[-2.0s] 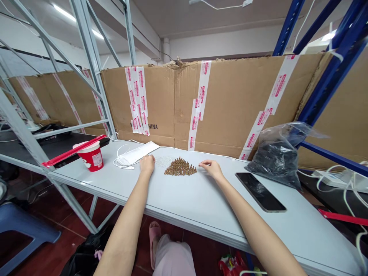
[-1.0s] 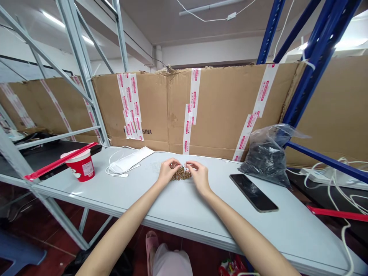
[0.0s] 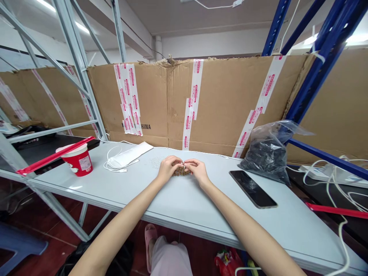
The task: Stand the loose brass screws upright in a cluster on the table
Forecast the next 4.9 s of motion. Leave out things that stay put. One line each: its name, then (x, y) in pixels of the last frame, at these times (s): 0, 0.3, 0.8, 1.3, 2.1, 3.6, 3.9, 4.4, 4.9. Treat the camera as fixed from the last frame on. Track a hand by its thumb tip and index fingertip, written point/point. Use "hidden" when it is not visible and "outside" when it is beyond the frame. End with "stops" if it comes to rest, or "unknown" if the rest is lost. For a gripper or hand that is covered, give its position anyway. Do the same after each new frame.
small brass screw: (183, 163) hidden hidden hidden hidden hidden hidden hidden (217, 163)
left hand: (182, 164)/(182, 164) (183, 166)/(183, 165) (182, 165)/(184, 166) (182, 166)/(184, 166) (184, 166)/(185, 166) (183, 167)/(184, 165) (183, 167)/(184, 163) (157, 161)/(157, 159) (155, 163)/(155, 165)
right hand: (184, 164)/(185, 163) (184, 164)/(184, 164) (184, 163)/(183, 169) (183, 164)/(186, 172) (186, 163)/(183, 170) (185, 165)/(182, 169) (186, 164)/(183, 168) (212, 162)/(214, 160) (191, 171)/(191, 170)

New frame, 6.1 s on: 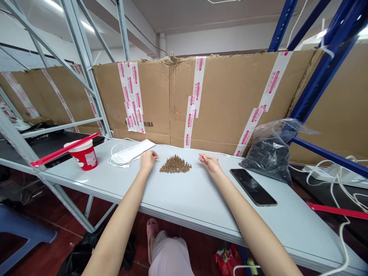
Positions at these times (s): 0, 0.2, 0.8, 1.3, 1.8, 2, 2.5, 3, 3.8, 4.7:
small brass screw: (200, 156) (195, 155) (183, 161) (183, 160) (183, 160) (183, 160) (183, 160) (184, 161) hidden hidden
left hand: (158, 157)/(157, 157) (167, 157)/(167, 157) (182, 161)/(181, 160) (181, 160)/(182, 160) (182, 163)/(181, 162) (182, 163)/(181, 162) (183, 163)/(183, 163) stops
right hand: (202, 156)/(201, 155) (194, 157)/(195, 155) (182, 165)/(184, 164) (183, 163)/(185, 163) (183, 163)/(185, 163) (182, 163)/(185, 163) (183, 162)/(185, 164) (186, 160)/(185, 169) stops

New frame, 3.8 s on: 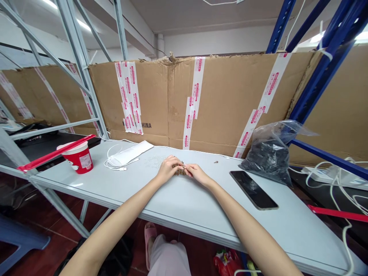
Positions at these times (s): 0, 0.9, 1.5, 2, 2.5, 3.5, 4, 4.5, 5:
left hand: (183, 167)/(183, 167) (181, 165)/(183, 165) (182, 166)/(184, 166) (181, 166)/(184, 167) (181, 166)/(184, 167) (155, 164)/(153, 162) (155, 166)/(152, 165) (155, 166)/(153, 166) (163, 156)/(162, 157)
right hand: (185, 164)/(188, 175) (183, 164)/(187, 172) (185, 162)/(190, 173) (185, 162)/(187, 173) (184, 165)/(187, 173) (213, 160)/(217, 162) (189, 171)/(188, 170) (189, 171)/(188, 170) (190, 161)/(192, 162)

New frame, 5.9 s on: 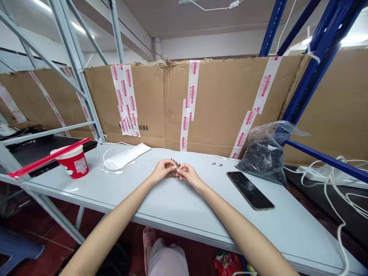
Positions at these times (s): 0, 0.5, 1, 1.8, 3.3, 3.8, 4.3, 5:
right hand: (177, 169)/(180, 170) (178, 168)/(181, 169) (178, 168)/(181, 170) (180, 167)/(186, 165) (181, 165)/(185, 165) (180, 165)/(182, 167) (179, 167)/(180, 167) (179, 166)/(180, 172)

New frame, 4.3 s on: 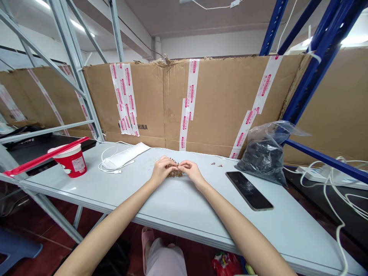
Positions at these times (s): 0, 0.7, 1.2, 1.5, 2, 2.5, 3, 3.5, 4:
small brass screw: (178, 166) hidden hidden hidden hidden hidden hidden (215, 164) (215, 164)
left hand: (178, 167)/(178, 167) (179, 169)/(179, 168) (179, 169)/(179, 168) (179, 169)/(179, 169) (180, 170)/(180, 169) (181, 171)/(180, 171) (168, 159)/(168, 157) (151, 165)/(151, 164) (150, 165)/(146, 165)
right hand: (178, 167)/(179, 167) (178, 165)/(179, 171) (178, 167)/(179, 172) (179, 167)/(179, 173) (178, 169)/(180, 174) (179, 168)/(181, 175) (200, 161)/(203, 164) (187, 169)/(189, 167) (183, 170)/(184, 171)

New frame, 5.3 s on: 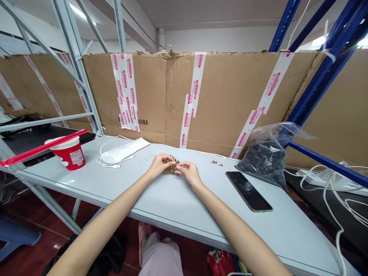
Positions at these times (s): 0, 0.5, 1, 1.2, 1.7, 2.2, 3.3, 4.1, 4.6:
right hand: (175, 166)/(177, 166) (176, 166)/(178, 165) (176, 165)/(180, 163) (176, 166)/(180, 165) (178, 163)/(178, 167) (179, 163)/(180, 170) stops

